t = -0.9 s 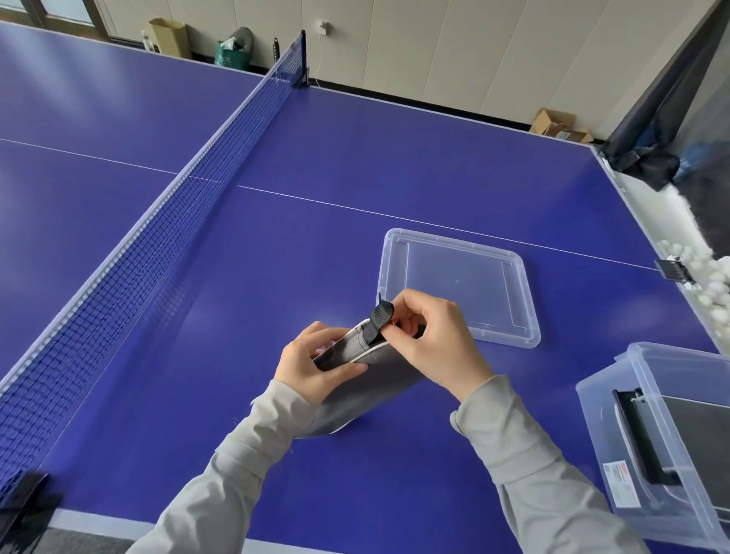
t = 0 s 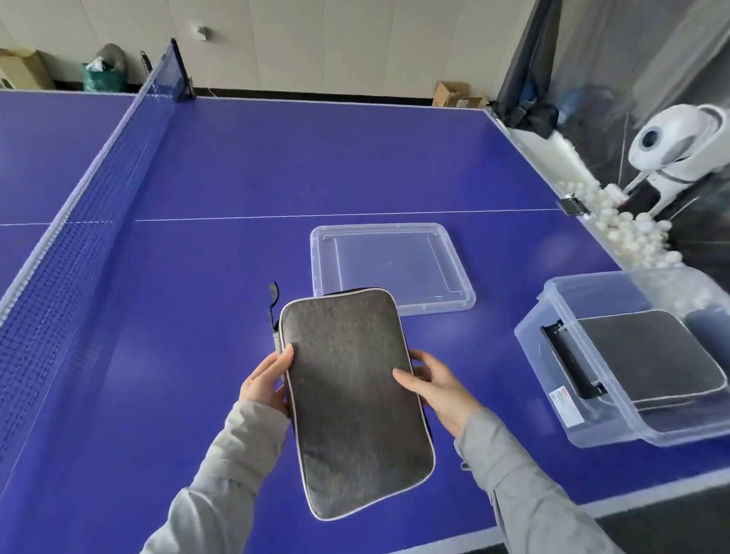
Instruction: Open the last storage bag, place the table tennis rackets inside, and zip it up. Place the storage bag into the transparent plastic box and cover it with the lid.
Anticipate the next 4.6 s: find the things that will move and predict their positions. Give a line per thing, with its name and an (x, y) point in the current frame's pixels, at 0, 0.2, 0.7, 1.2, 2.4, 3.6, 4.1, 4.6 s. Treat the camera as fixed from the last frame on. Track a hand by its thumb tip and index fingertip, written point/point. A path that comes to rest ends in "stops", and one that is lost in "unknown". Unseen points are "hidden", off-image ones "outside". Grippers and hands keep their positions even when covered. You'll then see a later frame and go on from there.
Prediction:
gray zippered racket bag: (355, 400) (396, 404) (525, 358) (716, 334) (649, 344) (642, 347) stops
left hand: (293, 348)/(296, 349) (344, 344)/(344, 350) (479, 337)/(462, 331) (667, 353)/(658, 345) (632, 372)/(594, 338) (626, 327)/(589, 297) (390, 305)/(355, 302) (343, 293)/(309, 297)
right hand: (391, 371)/(395, 354) (433, 374)/(434, 365) (638, 353)/(637, 328) outside (715, 350)/(705, 321) (712, 315)/(720, 286) (524, 264)/(527, 244) (465, 277)/(478, 279)

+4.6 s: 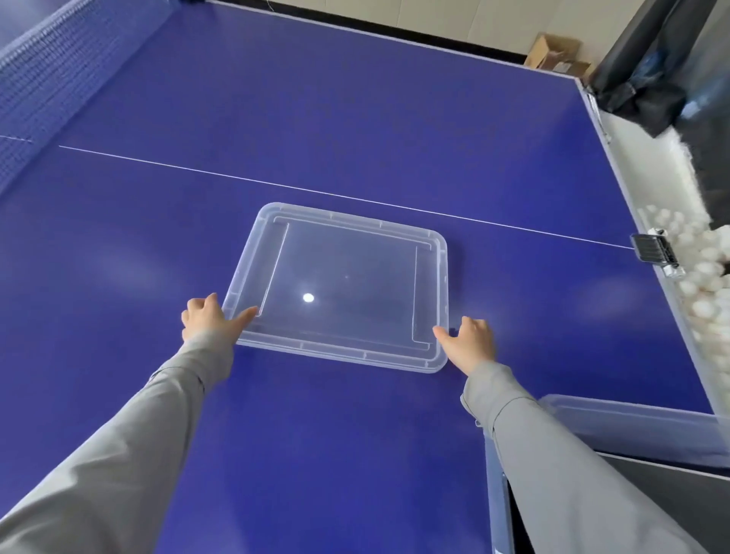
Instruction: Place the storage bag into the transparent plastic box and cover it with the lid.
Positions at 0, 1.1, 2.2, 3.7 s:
transparent plastic lid: (342, 286) (417, 267) outside (663, 535)
left hand: (257, 307)/(216, 299) (330, 314)/(283, 316) outside outside
right hand: (437, 326)/(459, 330) (573, 303)/(597, 278) outside outside

